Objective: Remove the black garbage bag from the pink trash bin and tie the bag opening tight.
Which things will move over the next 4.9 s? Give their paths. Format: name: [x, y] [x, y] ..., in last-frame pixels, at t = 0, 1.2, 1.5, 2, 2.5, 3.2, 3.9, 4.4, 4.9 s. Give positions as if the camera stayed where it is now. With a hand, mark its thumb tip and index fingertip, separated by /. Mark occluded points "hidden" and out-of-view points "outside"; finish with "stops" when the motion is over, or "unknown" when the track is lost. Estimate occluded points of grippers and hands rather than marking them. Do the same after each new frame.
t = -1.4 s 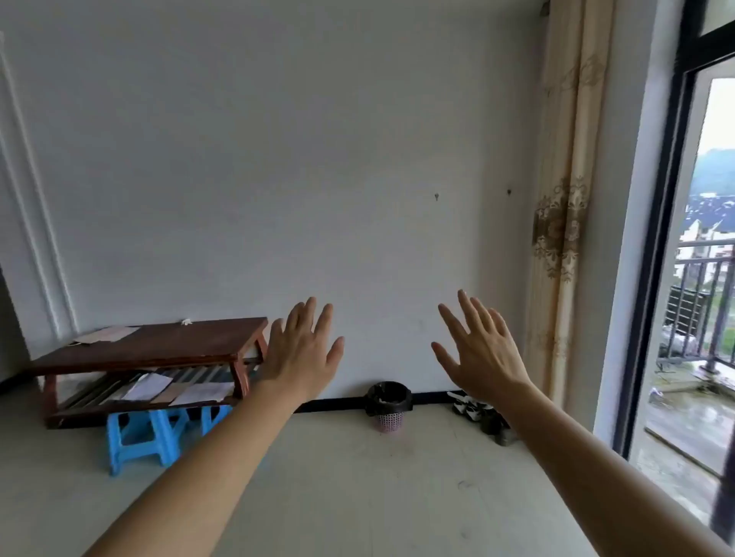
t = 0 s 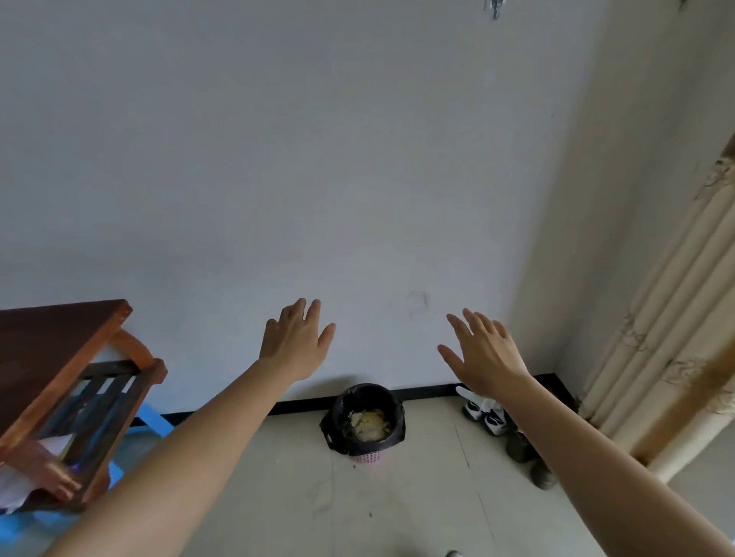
black garbage bag: [365, 421] [365, 421] [368, 419] [367, 399] [372, 402] [368, 400] [368, 401] hidden hidden
left hand: [330, 322]/[314, 299] [334, 406]/[322, 413] [328, 418]/[334, 429] [344, 379]/[343, 383] [361, 376]/[361, 373] [345, 376]/[338, 376] [352, 387]/[353, 384] unknown
right hand: [441, 344]/[453, 312] [396, 401]/[406, 406] [400, 409]/[394, 422] [393, 384]/[397, 392] [387, 389]/[390, 389] [389, 384]/[398, 374] [378, 380]/[377, 380] unknown

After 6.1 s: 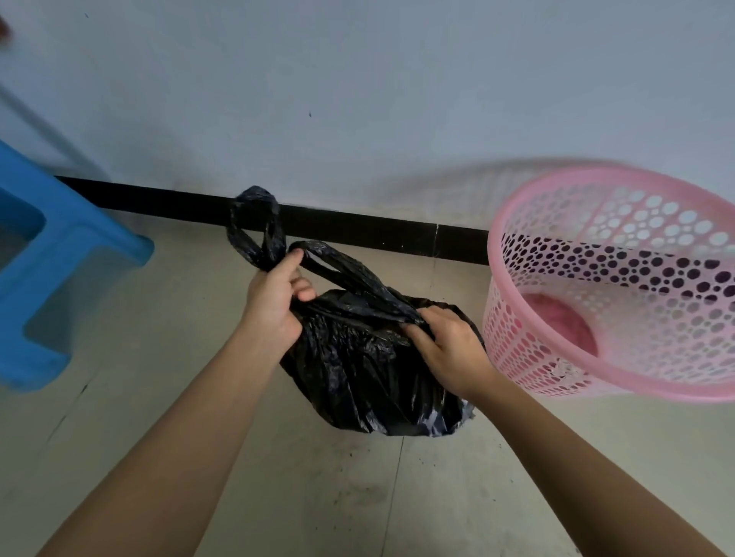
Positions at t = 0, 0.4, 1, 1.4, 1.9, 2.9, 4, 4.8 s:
black garbage bag: [373, 362] [380, 356] [383, 381] [383, 385] [384, 386] [375, 353] [385, 374] [382, 382]
left hand: [306, 256]/[294, 266] [315, 267]/[326, 280] [373, 337]/[368, 331] [352, 301]/[379, 315] [366, 310]/[369, 336] [335, 283]/[338, 292] [308, 272]/[309, 310] [299, 267]/[295, 317]
right hand: [405, 324]/[405, 327] [425, 289]/[411, 281] [405, 330]/[415, 334] [392, 339]/[395, 336] [405, 234]/[386, 254] [410, 356]/[414, 367] [405, 368]/[387, 367] [411, 363]/[390, 357]

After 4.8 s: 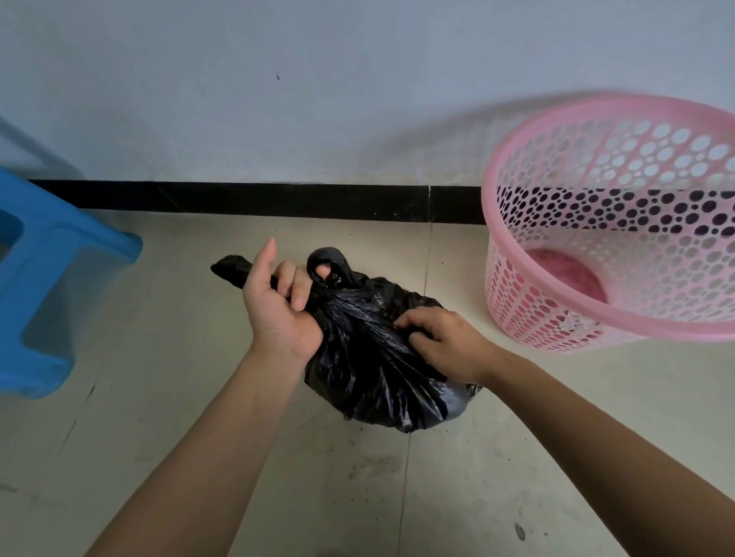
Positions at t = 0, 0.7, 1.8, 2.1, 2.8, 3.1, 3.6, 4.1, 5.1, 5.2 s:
black garbage bag: [382, 354] [367, 362] [378, 343] [376, 325] [376, 328] [381, 331] [374, 328] stops
left hand: [282, 243]/[283, 296] [345, 287]/[344, 294] [334, 265]/[349, 271] [303, 244]/[317, 253] [290, 252]/[314, 250] [305, 250]/[335, 255] [281, 312]/[288, 315] [342, 295]/[338, 284] [362, 293]/[356, 290] [362, 278]/[359, 287]
right hand: [412, 332]/[390, 329] [386, 340]/[377, 314] [397, 236]/[389, 236] [364, 223]/[385, 229] [403, 170]/[406, 189] [382, 200]/[380, 215] [463, 273]/[457, 263] [416, 267]/[405, 272] [381, 294]/[394, 301] [375, 304]/[388, 309]

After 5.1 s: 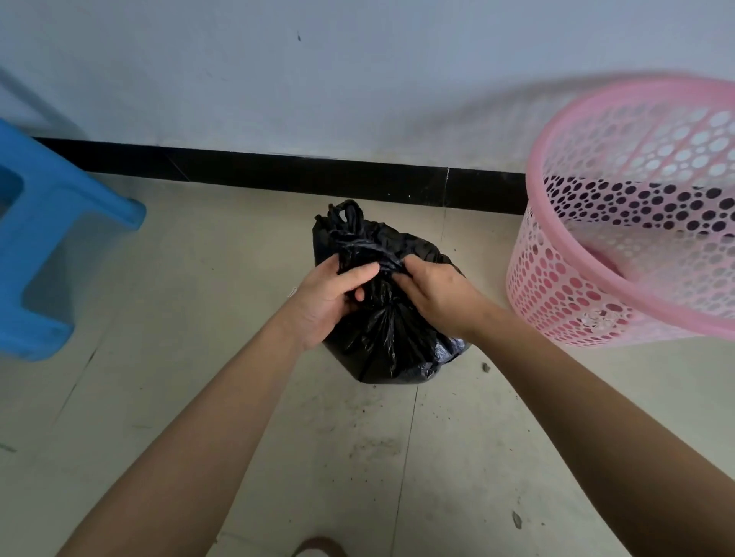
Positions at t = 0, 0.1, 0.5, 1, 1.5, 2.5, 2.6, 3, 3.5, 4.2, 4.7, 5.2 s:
black garbage bag: [388, 306] [386, 308] [392, 304] [401, 299] [398, 306] [399, 320] [401, 323] [409, 311] [393, 297] [399, 335] stops
left hand: [376, 273]/[370, 269] [376, 258]/[373, 267] [361, 236]/[357, 236] [376, 246]/[394, 241] [362, 244]/[376, 255] [379, 242]/[410, 256] [387, 245]/[419, 265] [341, 231]/[376, 233] [373, 268]/[340, 267] [370, 278]/[362, 283] [384, 274]/[385, 270] [378, 281]/[387, 271]
right hand: [394, 275]/[408, 284] [388, 285]/[401, 292] [403, 281]/[400, 283] [428, 262]/[416, 270] [428, 271]/[420, 280] [439, 228]/[421, 233] [436, 191]/[415, 212] [449, 187]/[439, 199] [441, 261]/[445, 272] [407, 304]/[407, 302] [410, 301]/[411, 299] [411, 306]/[415, 297]

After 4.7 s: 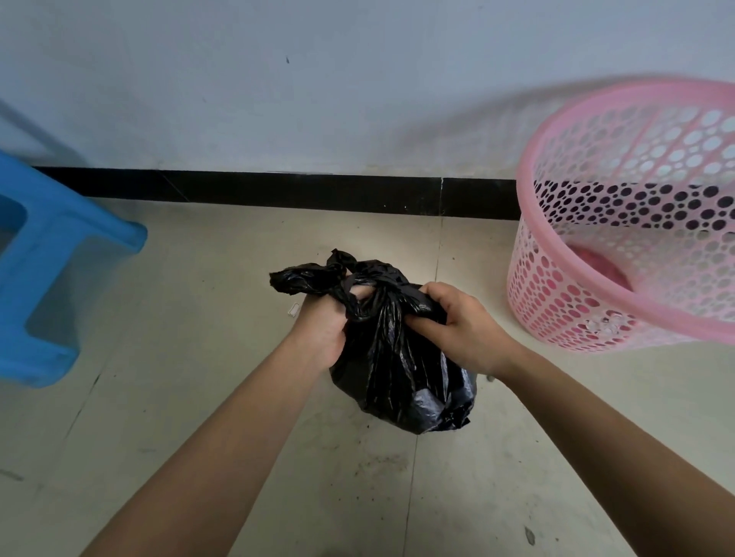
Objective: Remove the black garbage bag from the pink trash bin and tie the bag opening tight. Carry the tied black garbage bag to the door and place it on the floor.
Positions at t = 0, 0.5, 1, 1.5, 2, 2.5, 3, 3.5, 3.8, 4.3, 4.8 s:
black garbage bag: [402, 350] [403, 351] [390, 354] [399, 357] [403, 356] [395, 348] [393, 346] [389, 288] hidden hidden hidden
left hand: [380, 288]/[381, 284] [374, 296]/[384, 285] [374, 285]/[366, 280] [386, 294]/[380, 283] [386, 283]/[383, 276] [357, 296]/[353, 301] [354, 329]/[359, 323] [322, 265]/[328, 278] unknown
right hand: [407, 314]/[409, 312] [409, 320]/[412, 310] [397, 348]/[393, 336] [435, 307]/[432, 307] [408, 290]/[406, 288] [430, 301]/[438, 295] [422, 327]/[424, 319] [451, 262]/[433, 240] unknown

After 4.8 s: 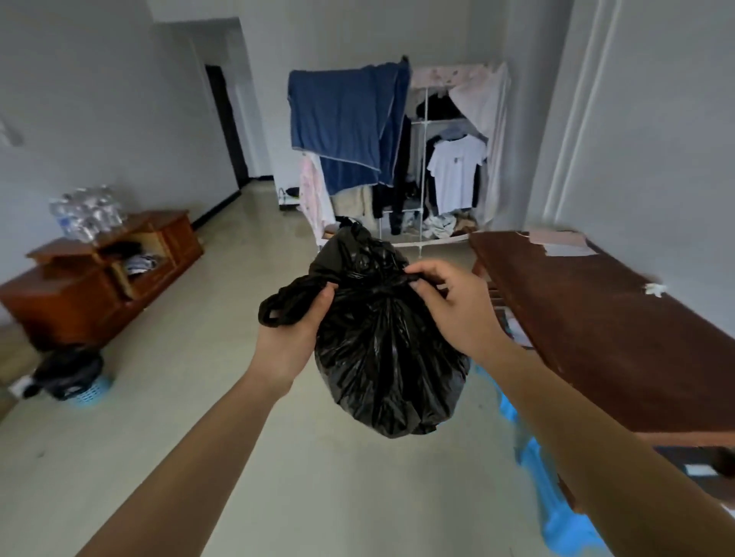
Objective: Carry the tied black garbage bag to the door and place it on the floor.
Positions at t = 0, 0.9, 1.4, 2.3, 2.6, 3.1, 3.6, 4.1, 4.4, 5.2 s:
black garbage bag: [388, 333] [262, 200] [243, 176] [238, 154] [229, 149] [232, 151] [222, 152] [222, 147] [223, 142] [219, 137]
left hand: [333, 287]/[338, 286] [235, 179]/[237, 180] [227, 164]/[226, 164] [227, 145]/[227, 143] [220, 142]/[219, 143] [223, 143]/[222, 144] [213, 145]/[212, 146] [215, 142]/[214, 142] [216, 139]/[216, 139] [215, 136]/[214, 137]
right hand: [414, 282]/[404, 272] [271, 185]/[267, 181] [254, 171]/[251, 168] [244, 149]/[242, 146] [236, 145]/[234, 143] [237, 148]/[236, 146] [226, 148]/[224, 146] [227, 144]/[226, 143] [227, 140]/[226, 139] [224, 137]/[223, 136]

